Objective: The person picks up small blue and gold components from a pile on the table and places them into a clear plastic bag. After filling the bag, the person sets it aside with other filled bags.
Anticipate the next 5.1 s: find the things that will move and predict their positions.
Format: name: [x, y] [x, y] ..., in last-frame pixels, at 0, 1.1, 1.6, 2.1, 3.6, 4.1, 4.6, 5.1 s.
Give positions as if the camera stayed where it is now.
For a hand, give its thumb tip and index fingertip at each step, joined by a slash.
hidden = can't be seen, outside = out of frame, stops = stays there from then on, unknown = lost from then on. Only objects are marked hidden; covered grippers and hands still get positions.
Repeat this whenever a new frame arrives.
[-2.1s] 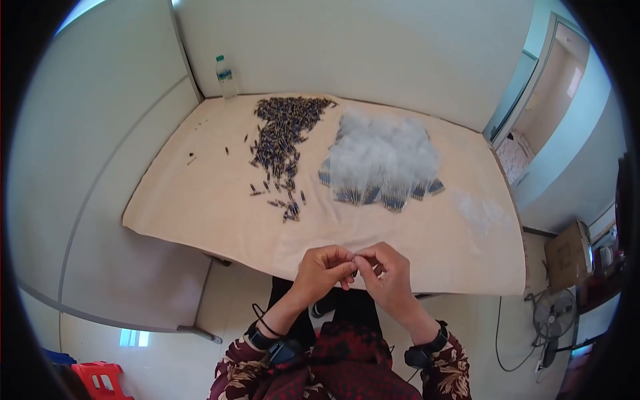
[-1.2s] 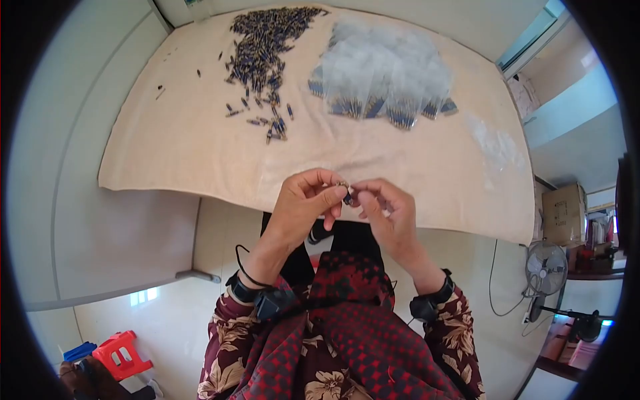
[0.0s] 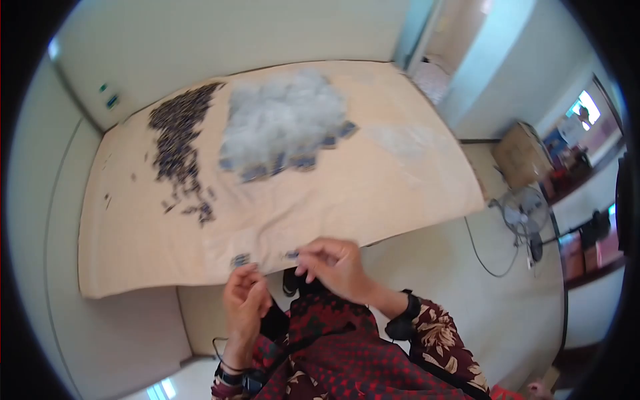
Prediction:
pair of blue and gold components: [293, 254] [379, 151] [408, 159] [339, 199] [321, 197] [374, 148] [269, 128] [252, 237]
left hand: [258, 277]/[258, 269] [243, 269]/[244, 267] [240, 264]/[240, 263] [228, 262]/[228, 260] [259, 242]/[247, 245] [253, 241]/[244, 245] [247, 238]/[241, 242] [241, 244]/[238, 248]
right hand: [306, 257]/[300, 253] [384, 155]/[383, 157] [414, 161]/[412, 161] [348, 202]/[346, 203] [328, 203]/[326, 201] [375, 153]/[373, 150] [276, 127]/[274, 129] [260, 236]/[258, 234]

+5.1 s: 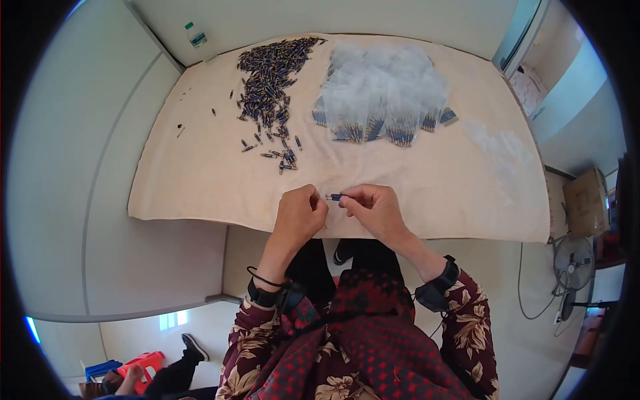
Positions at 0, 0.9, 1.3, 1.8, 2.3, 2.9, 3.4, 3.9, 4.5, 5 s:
clear plastic bag: hidden [326, 209] [325, 211] [321, 209] [313, 209] stops
pair of blue and gold components: [335, 197] [327, 199] [325, 200] [321, 200] [314, 206] [313, 206] [314, 205] [315, 205] hidden hidden
left hand: [320, 201]/[315, 204] [319, 197]/[314, 200] [319, 201]/[315, 205] [314, 209]/[310, 205] [302, 222]/[302, 212] [301, 226]/[300, 220] [298, 227]/[297, 217] [298, 226]/[298, 215] [300, 223]/[304, 206] [315, 226]/[315, 202]
right hand: [343, 199]/[341, 196] [334, 206]/[335, 200] [331, 207]/[329, 201] [332, 204]/[334, 200] [326, 210]/[330, 207] [327, 205]/[328, 201] [333, 207]/[332, 203] [332, 208]/[333, 203] [328, 209]/[330, 206] [328, 210]/[328, 207]

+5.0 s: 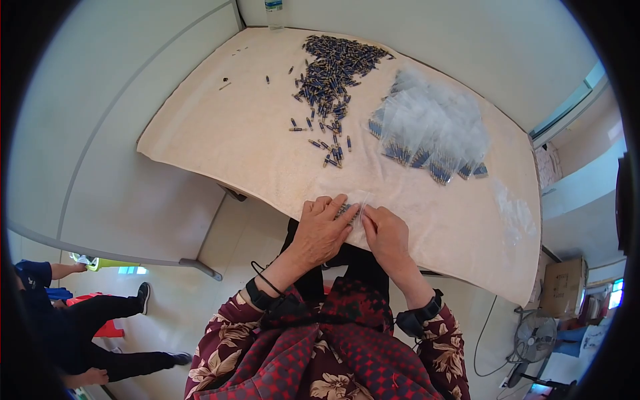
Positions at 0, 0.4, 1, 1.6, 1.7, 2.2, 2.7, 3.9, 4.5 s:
pair of blue and gold components: hidden hidden hidden hidden hidden hidden [331, 159] [373, 171] [357, 179]
left hand: [347, 229]/[356, 207] [348, 231]/[354, 208] [349, 229]/[362, 209] [349, 231]/[361, 211] [347, 231]/[360, 211] [347, 228]/[357, 207] [349, 230]/[354, 208] [330, 156]/[325, 149] [354, 176]/[350, 174]
right hand: [364, 218]/[364, 215] [349, 173]/[351, 167] [344, 164]/[353, 152] [512, 221]/[524, 224] [504, 220]/[515, 224] [469, 198]/[477, 190] [331, 163]/[337, 157] [373, 180]/[371, 175] [362, 184]/[359, 182]

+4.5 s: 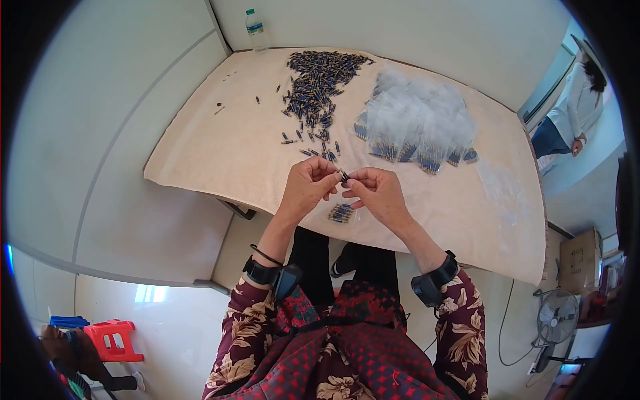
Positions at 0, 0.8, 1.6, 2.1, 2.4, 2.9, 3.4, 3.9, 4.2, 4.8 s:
clear plastic bag: [341, 212] [341, 212] [358, 207] [357, 208] [355, 208] [353, 208] [352, 209] [348, 206] stops
pair of blue and gold components: [344, 177] [362, 183] [384, 210] [374, 210] [366, 205] [359, 198] [354, 198] [349, 198] [346, 197] hidden
left hand: [340, 175]/[336, 174] [355, 179]/[354, 181] [367, 216]/[356, 204] [358, 208]/[350, 207] [353, 207]/[348, 206] [349, 205]/[347, 205] [351, 207]/[349, 205] [338, 206]/[339, 200] [329, 207]/[333, 198] [337, 208]/[343, 194]
right hand: [349, 181]/[347, 180] [369, 185]/[365, 179] [391, 211]/[389, 210] [383, 209]/[382, 210] [375, 201]/[374, 204] [363, 204]/[367, 202] [359, 207]/[360, 201] stops

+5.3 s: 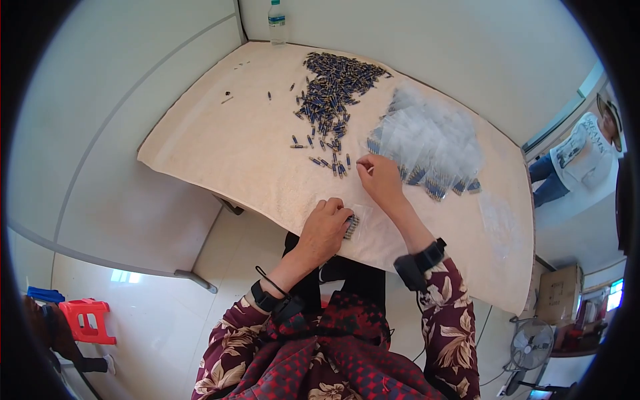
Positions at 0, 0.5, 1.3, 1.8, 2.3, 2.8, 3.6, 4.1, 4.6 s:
pair of blue and gold components: [348, 161] [347, 154] [351, 195] [360, 220] [378, 234] [374, 244] [390, 234] [373, 221] [368, 213]
left hand: [347, 225]/[351, 215] [344, 224]/[350, 213] [339, 203]/[338, 193] [351, 221]/[351, 218] [365, 235]/[366, 231] [362, 244]/[362, 240] [369, 229]/[361, 222] [361, 223]/[354, 221] [358, 221]/[353, 221]
right hand: [359, 166]/[360, 165] [347, 158]/[352, 154] [357, 204]/[359, 204] [380, 225]/[376, 219] [382, 237]/[382, 229] [382, 247]/[382, 237] [398, 232]/[396, 235] [381, 219]/[379, 223] [372, 219]/[371, 221]

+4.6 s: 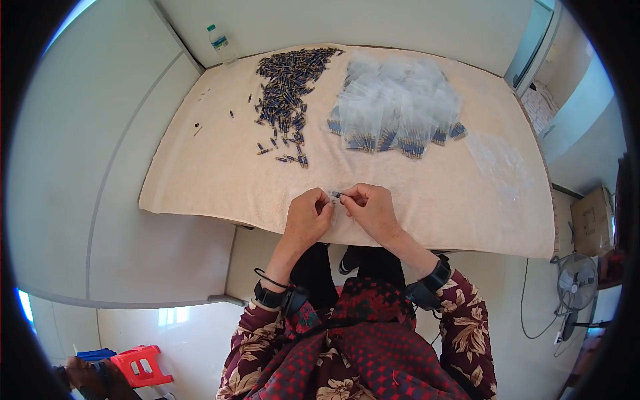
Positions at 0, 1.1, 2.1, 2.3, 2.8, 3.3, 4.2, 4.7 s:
left hand: [329, 204]/[325, 206] [308, 208]/[310, 193] [307, 206]/[316, 191] [306, 207]/[316, 191] [307, 209]/[319, 192] [306, 206]/[317, 189] [311, 194]/[316, 184] [312, 197]/[313, 193]
right hand: [343, 198]/[344, 200] [336, 196]/[335, 193] [344, 200]/[339, 192] [344, 198]/[338, 191] [343, 198]/[337, 194] [340, 206]/[340, 199] [333, 182]/[333, 177] [333, 183]/[332, 180]

